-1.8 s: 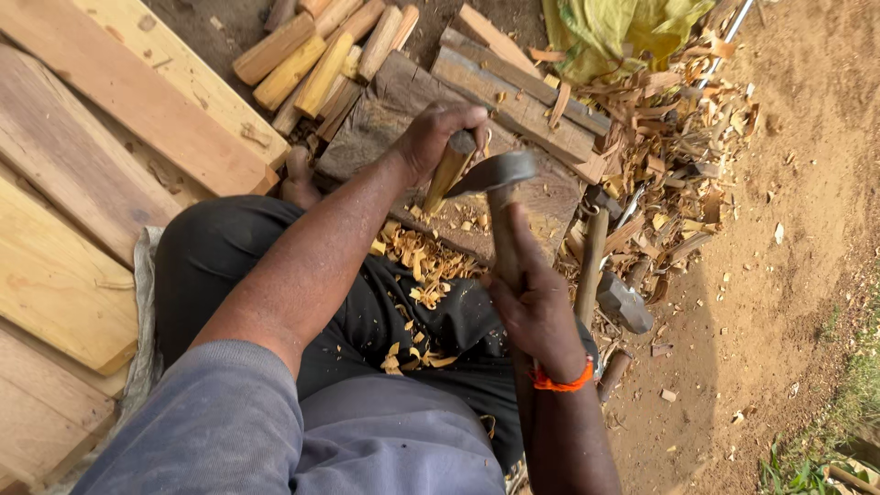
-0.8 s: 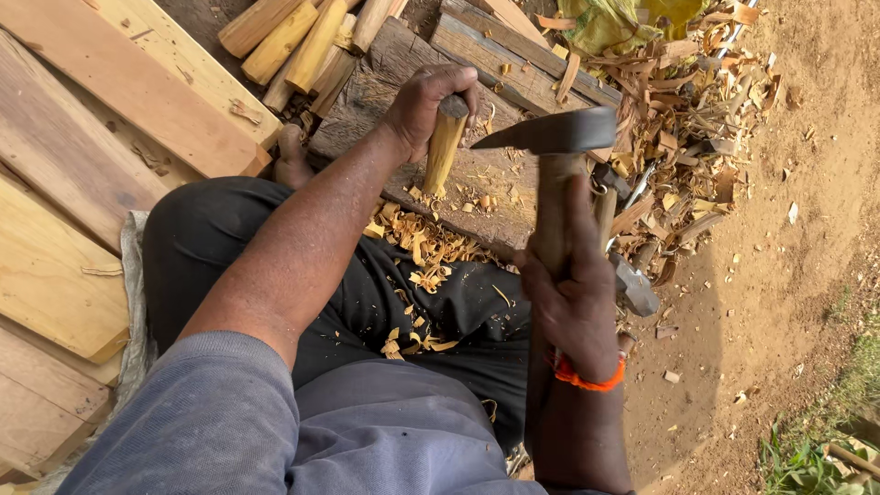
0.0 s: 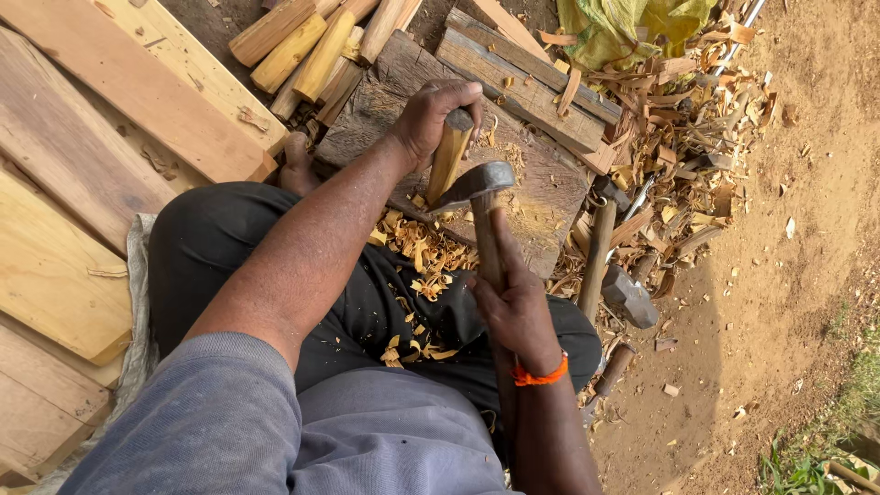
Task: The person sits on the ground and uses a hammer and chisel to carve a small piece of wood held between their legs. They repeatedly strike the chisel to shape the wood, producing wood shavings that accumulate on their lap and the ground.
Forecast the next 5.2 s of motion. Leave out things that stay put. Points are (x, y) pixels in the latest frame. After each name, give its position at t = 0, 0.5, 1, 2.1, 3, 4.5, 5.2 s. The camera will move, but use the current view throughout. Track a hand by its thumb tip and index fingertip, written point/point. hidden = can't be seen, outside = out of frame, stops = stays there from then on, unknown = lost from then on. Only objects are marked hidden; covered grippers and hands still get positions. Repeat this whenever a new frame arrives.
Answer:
adze with wooden handle: (487, 247) (491, 247) (505, 232) (487, 244) (517, 224) (566, 234) (582, 233)
left hand: (478, 83)/(477, 115) (482, 92)/(479, 108) (479, 88)/(472, 105) (479, 75)/(476, 107) (488, 103)/(478, 116) (498, 109)/(484, 131) (497, 109)/(487, 125)
right hand: (472, 273)/(501, 200) (477, 272)/(506, 198) (481, 270)/(515, 197) (473, 273)/(501, 204) (503, 259)/(550, 179) (524, 271)/(586, 191) (545, 263)/(623, 184)

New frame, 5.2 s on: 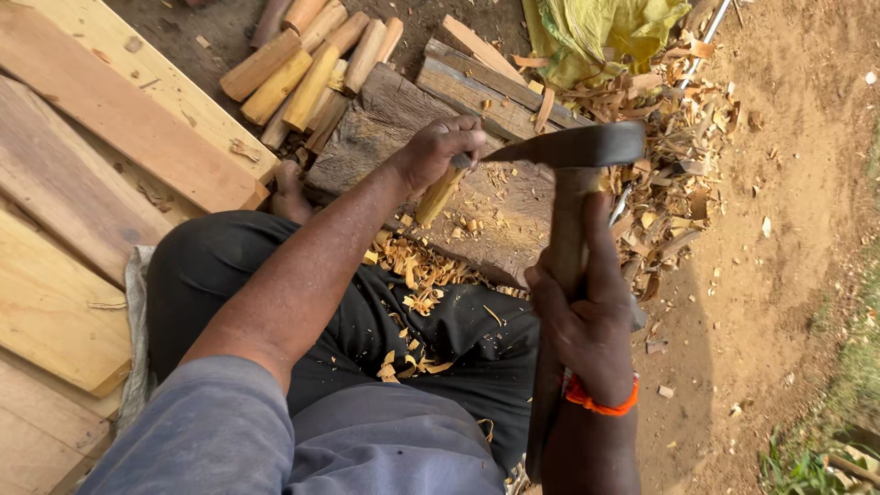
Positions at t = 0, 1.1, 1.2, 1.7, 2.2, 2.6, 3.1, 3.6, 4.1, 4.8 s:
adze with wooden handle: (568, 247) (555, 255) (515, 246) (482, 250) (467, 257) (469, 263) (547, 250) (594, 254) (588, 252) (474, 262)
left hand: (484, 138)/(475, 153) (483, 130)/(473, 143) (482, 130)/(472, 144) (473, 122)/(466, 138) (467, 117)/(461, 130) (471, 126)/(460, 133) (479, 129)/(469, 162) (478, 124)/(468, 160) (481, 116)/(474, 153) (472, 115)/(467, 147)
right hand: (536, 277)/(602, 200) (509, 282)/(548, 215) (493, 276)/(526, 206) (475, 286)/(492, 216) (462, 293)/(476, 221) (464, 296)/(477, 230) (517, 287)/(569, 214) (556, 287)/(632, 219) (546, 288)/(623, 219) (466, 288)/(481, 213)

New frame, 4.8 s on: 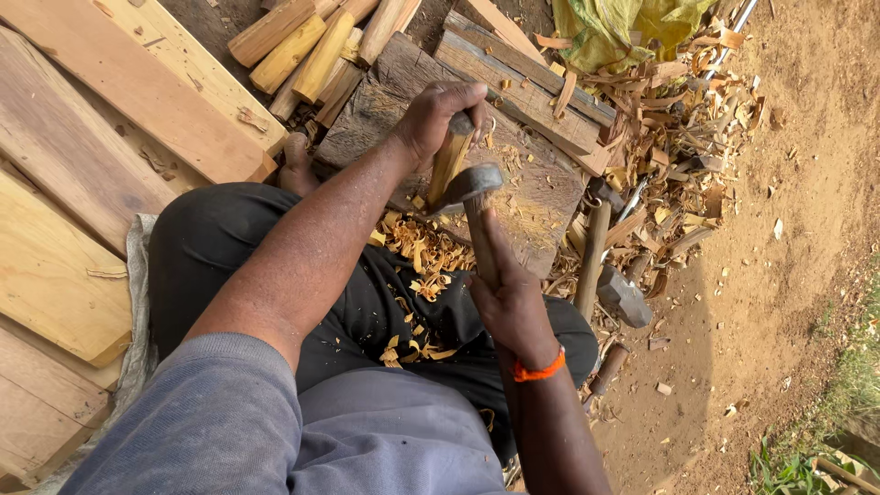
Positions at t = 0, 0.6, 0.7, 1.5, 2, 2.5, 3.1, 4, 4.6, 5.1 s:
adze with wooden handle: (483, 247) (512, 242) (545, 248) (579, 245) (589, 245) (571, 240) (539, 245) (529, 228) (498, 254) (531, 245)
left hand: (488, 91)/(480, 125) (471, 92)/(465, 123) (471, 88)/(466, 123) (482, 90)/(473, 133) (483, 100)/(471, 133) (483, 97)/(470, 130) (491, 105)/(474, 131) (490, 97)/(475, 108) (467, 58)/(470, 106) (491, 97)/(480, 132)
right hand: (472, 273)/(494, 196) (492, 278)/(528, 210) (516, 278)/(569, 214) (543, 284)/(612, 211) (548, 279)/(631, 209) (529, 271)/(605, 196) (509, 285)/(566, 212) (497, 259)/(543, 184) (482, 284)/(514, 221) (507, 286)/(551, 211)

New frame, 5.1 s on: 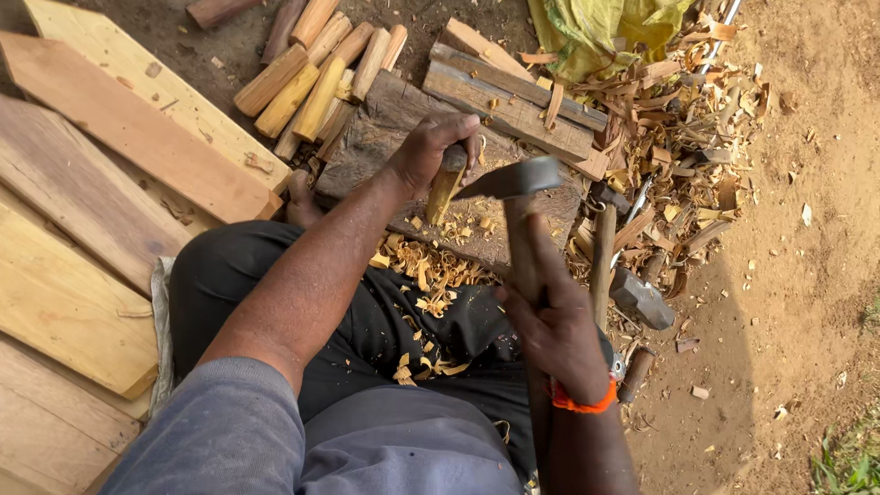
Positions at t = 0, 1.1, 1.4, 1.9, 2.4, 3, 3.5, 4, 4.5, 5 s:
adze with wooden handle: (523, 254) (580, 249) (539, 235) (522, 239) (507, 249) (503, 252) (487, 254) (472, 250) (470, 247) (471, 257)
left hand: (470, 121)/(466, 154) (471, 123)/(466, 154) (470, 119)/(465, 150) (464, 114)/(461, 145) (463, 112)/(459, 141) (450, 109)/(450, 141) (468, 130)/(451, 136) (463, 129)/(446, 134) (455, 122)/(438, 128) (456, 123)/(439, 128)
right hand: (505, 296)/(536, 220) (541, 282)/(613, 205) (513, 273)/(556, 198) (508, 282)/(537, 204) (495, 287)/(523, 218) (491, 286)/(515, 212) (478, 290)/(499, 221) (467, 288)/(480, 219) (471, 281)/(478, 207) (464, 290)/(476, 219)

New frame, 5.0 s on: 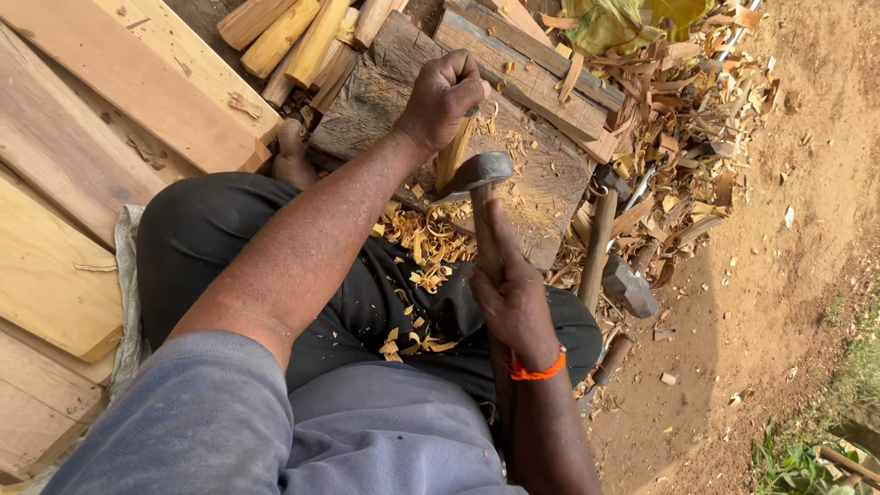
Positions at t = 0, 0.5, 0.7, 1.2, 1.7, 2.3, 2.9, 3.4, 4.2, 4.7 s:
adze with wooden handle: (485, 237) (492, 236) (519, 238) (531, 237) (560, 226) (578, 259) (572, 261) (552, 258) (560, 242) (526, 237)
short yellowish wooden peg: (452, 151) (456, 145) (448, 144) (435, 128) hidden hidden (467, 123) (482, 149) (470, 138) (469, 144)
left hand: (486, 84)/(466, 87) (487, 82)/(468, 89) (479, 80)/(464, 87) (471, 81)/(453, 88) (492, 110)/(469, 111) (531, 184)/(518, 184) (490, 20)/(481, 73) (527, 73)/(511, 119) (509, 70)/(491, 85) (507, 79)/(492, 90)
right hand: (472, 269)/(496, 196) (475, 269)/(501, 197) (500, 271)/(538, 203) (504, 262)/(561, 200) (540, 238)/(563, 188) (559, 263)/(585, 210) (544, 284)/(569, 230) (528, 284)/(574, 216) (524, 272)/(578, 193) (499, 267)/(536, 189)

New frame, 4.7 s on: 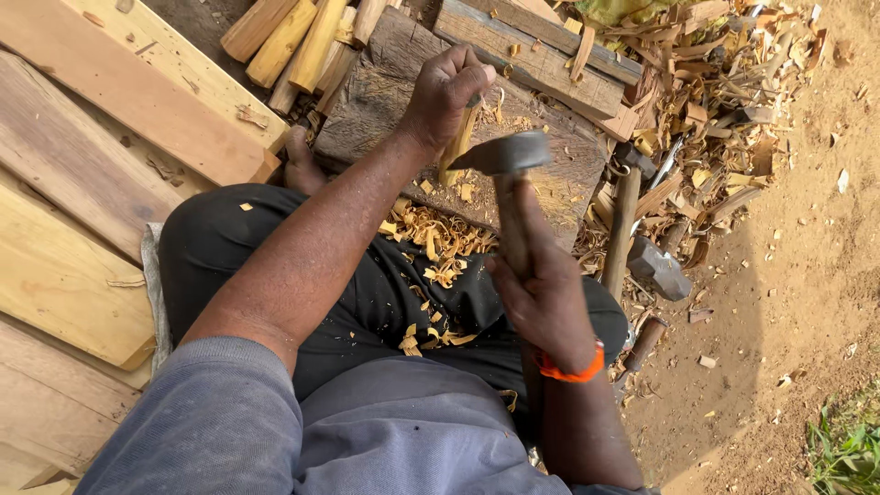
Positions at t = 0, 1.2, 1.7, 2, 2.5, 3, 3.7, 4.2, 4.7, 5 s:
adze with wooden handle: (513, 231) (529, 226) (554, 235) (508, 242) (549, 229) (627, 243) (548, 217) (529, 223) (522, 224) (493, 220)
short yellowish wooden peg: (458, 142) (454, 149) (458, 149) (465, 139) (460, 146) (470, 157) (466, 160) (468, 151) (466, 142) (457, 140)
left hand: (488, 72)/(476, 85) (491, 96)/(475, 98) (488, 93)/(474, 96) (486, 56)/(480, 94) (497, 78)/(487, 114) (515, 96)/(504, 117) (516, 96)/(505, 114) (512, 92)/(498, 109) (508, 80)/(494, 98) (500, 80)/(487, 97)
right hand: (490, 262)/(517, 182) (511, 266)/(550, 185) (522, 261)/(575, 180) (487, 271)/(520, 199) (525, 263)/(571, 176) (583, 277)/(675, 185) (520, 244)/(569, 152) (509, 250)/(546, 163) (505, 257)/(538, 175) (489, 251)/(508, 167)

